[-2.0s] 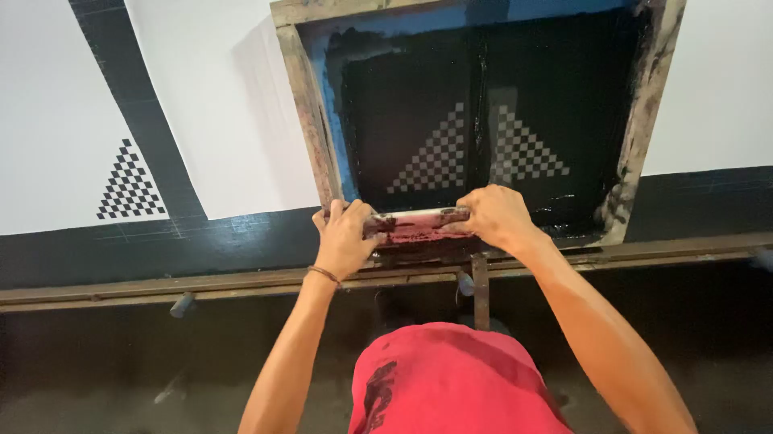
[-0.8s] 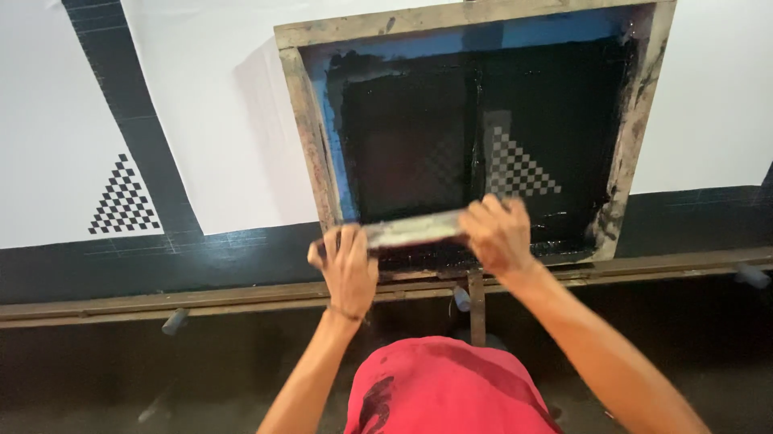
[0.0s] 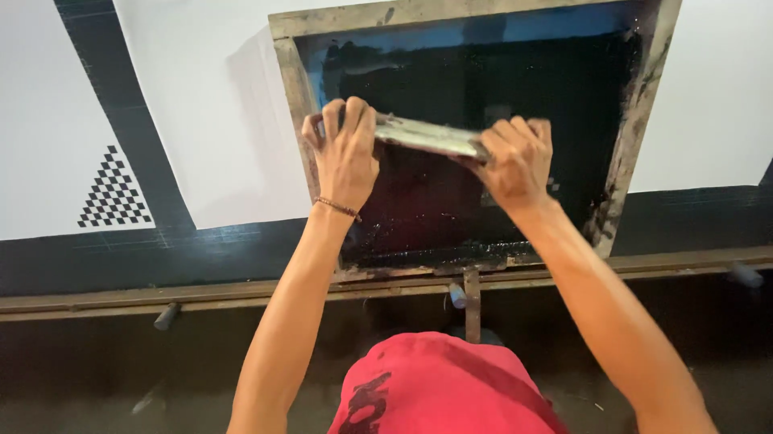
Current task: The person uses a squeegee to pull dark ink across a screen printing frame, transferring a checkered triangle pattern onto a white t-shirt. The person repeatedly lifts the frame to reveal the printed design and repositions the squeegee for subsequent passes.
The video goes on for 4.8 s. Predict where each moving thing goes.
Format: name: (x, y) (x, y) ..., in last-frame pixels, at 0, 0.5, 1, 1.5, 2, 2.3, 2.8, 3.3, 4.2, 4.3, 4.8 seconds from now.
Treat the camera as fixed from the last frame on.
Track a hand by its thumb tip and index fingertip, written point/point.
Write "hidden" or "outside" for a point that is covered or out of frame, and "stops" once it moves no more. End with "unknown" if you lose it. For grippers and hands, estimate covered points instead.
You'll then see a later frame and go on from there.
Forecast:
metal-handled squeegee: (429, 139) (423, 236) (419, 113) (421, 218) (421, 183) (422, 89) (421, 201) (423, 246) (430, 276) stops
left hand: (357, 145)/(370, 124) (368, 239)/(378, 239) (344, 138)/(358, 122) (360, 231)/(369, 235) (352, 204)/(370, 195) (339, 119)/(360, 99) (360, 218)/(370, 218) (359, 259)/(375, 254) (336, 266)/(326, 245) (317, 245)/(307, 229) (324, 229)/(318, 220)
right hand: (452, 157)/(479, 146) (456, 246)/(470, 245) (467, 100)/(475, 109) (467, 212)/(464, 218) (479, 171)/(482, 177) (450, 77)/(477, 79) (470, 198)/(468, 201) (477, 243)/(464, 242) (539, 245)/(544, 226) (606, 216)/(608, 203) (657, 214)/(636, 194)

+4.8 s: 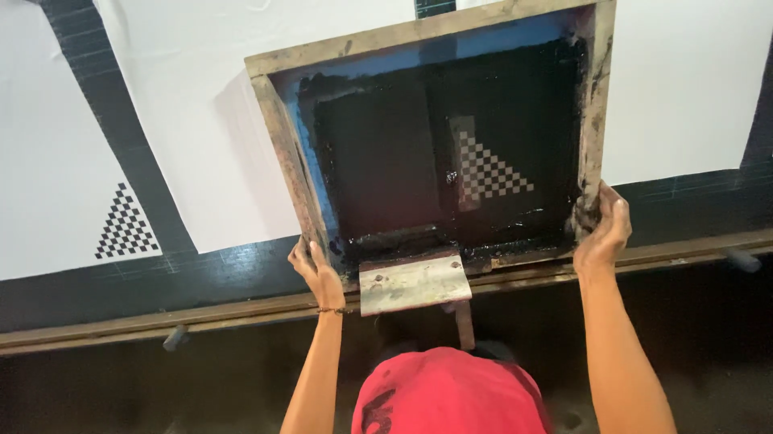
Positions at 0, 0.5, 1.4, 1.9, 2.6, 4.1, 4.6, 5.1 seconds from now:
left hand: (310, 243)/(306, 236) (312, 245)/(307, 242) (310, 242)/(306, 237) (312, 246)/(306, 239) (314, 242)/(308, 235) (308, 244)/(307, 236) (299, 238)/(298, 227) (299, 231)/(297, 219)
right hand: (621, 202)/(602, 186) (624, 202)/(603, 187) (626, 199)/(595, 188) (625, 200)/(592, 191) (625, 200)/(594, 190) (622, 196)/(593, 189) (621, 182)/(602, 176) (622, 177)/(593, 171)

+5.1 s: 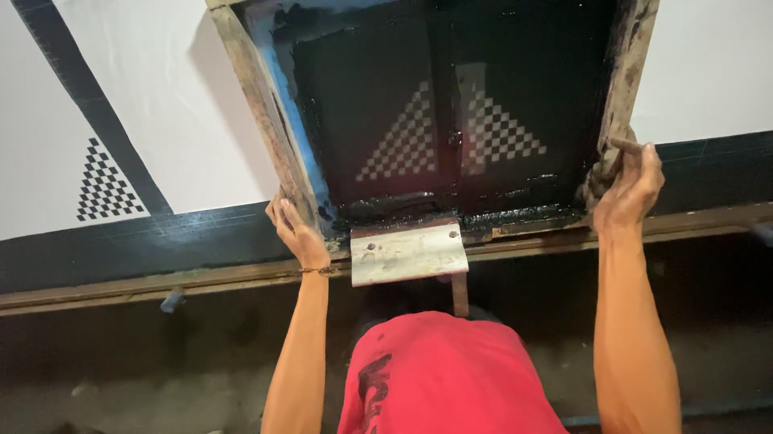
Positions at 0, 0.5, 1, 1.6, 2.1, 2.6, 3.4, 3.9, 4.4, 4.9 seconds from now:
metal-handled squeegee: (408, 252) (406, 257) (398, 231) (384, 211) (393, 220) (386, 205) (388, 201) (370, 101) (390, 213) (362, 91)
left hand: (282, 202)/(281, 186) (354, 260)/(333, 239) (360, 249)/(354, 232) (338, 225)/(328, 216) (355, 235)/(342, 225) (346, 220)/(337, 201) (335, 226)/(339, 218) (307, 139)/(306, 114) (335, 239)/(346, 226) (302, 136)/(302, 101)
right hand: (651, 149)/(616, 140) (461, 272)/(475, 226) (438, 236)/(441, 213) (420, 203)/(438, 195) (423, 221)/(443, 212) (411, 206)/(432, 208) (435, 190)/(444, 198) (418, 79)/(436, 97) (438, 209)/(442, 213) (401, 68)/(427, 74)

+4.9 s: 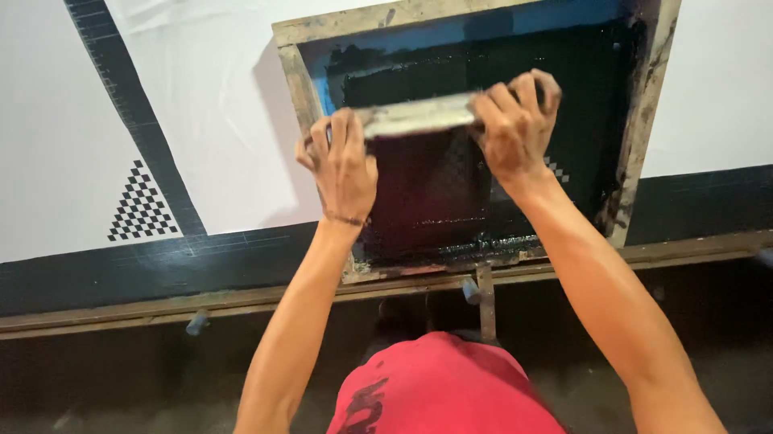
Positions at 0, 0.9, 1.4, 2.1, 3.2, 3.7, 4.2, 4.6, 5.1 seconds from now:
metal-handled squeegee: (418, 117) (422, 186) (418, 149) (428, 241) (438, 276) (443, 278) (445, 275) (446, 263) (446, 267)
left hand: (352, 157)/(358, 125) (361, 213)/(369, 195) (354, 170)/(362, 162) (369, 256)/(387, 249) (334, 235)/(327, 221) stops
right hand: (458, 98)/(477, 103) (467, 170)/(481, 179) (461, 136)/(475, 146) (471, 231)/(475, 238) (683, 197)/(656, 179) (681, 193)/(650, 183) (692, 192)/(657, 188) (684, 194)/(645, 187) (682, 197)/(647, 189)

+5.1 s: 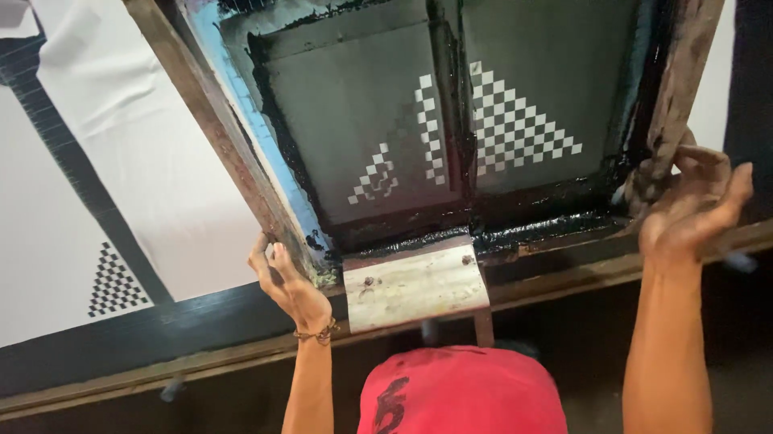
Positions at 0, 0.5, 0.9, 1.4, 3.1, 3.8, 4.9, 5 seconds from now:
wooden screen printing frame: (451, 96) (453, 94) (454, 95) (456, 89) (461, 106) stops
left hand: (276, 251)/(270, 234) (277, 249)/(267, 232) (280, 247)/(271, 234) (278, 250)/(270, 230) (276, 254)/(266, 230) (272, 257)/(265, 232) (268, 246)/(259, 224) (266, 243)/(258, 223)
right hand: (746, 167)/(689, 155) (742, 171)/(687, 159) (741, 170)/(685, 160) (753, 161)/(694, 150) (727, 187)/(695, 168) (764, 164)/(709, 158) (755, 146)/(723, 140) (762, 143)/(724, 136)

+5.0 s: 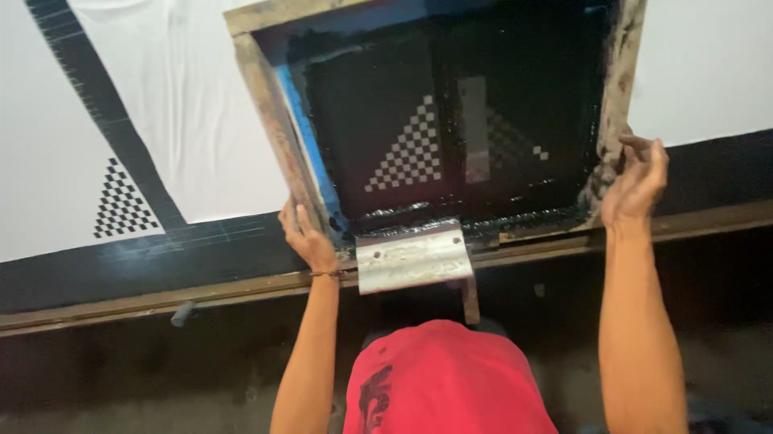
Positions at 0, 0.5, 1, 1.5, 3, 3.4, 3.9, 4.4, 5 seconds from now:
metal-handled squeegee: (413, 259) (414, 255) (413, 259) (406, 245) (382, 213) (389, 228) (384, 220) (373, 92) (400, 227)
left hand: (297, 209)/(291, 197) (297, 208)/(291, 193) (331, 235)/(313, 220) (365, 272)/(367, 251) (340, 232)/(333, 214) (351, 243)/(341, 231) (344, 232)/(339, 217) (320, 136)/(318, 99) (346, 248)/(357, 236)
right hand: (657, 146)/(634, 142) (653, 144)/(624, 142) (532, 206)/(549, 187) (444, 257)/(448, 238) (416, 209)/(436, 198) (422, 228)/(440, 216) (412, 220)/(433, 217) (395, 96)/(439, 78) (440, 214)/(445, 219)

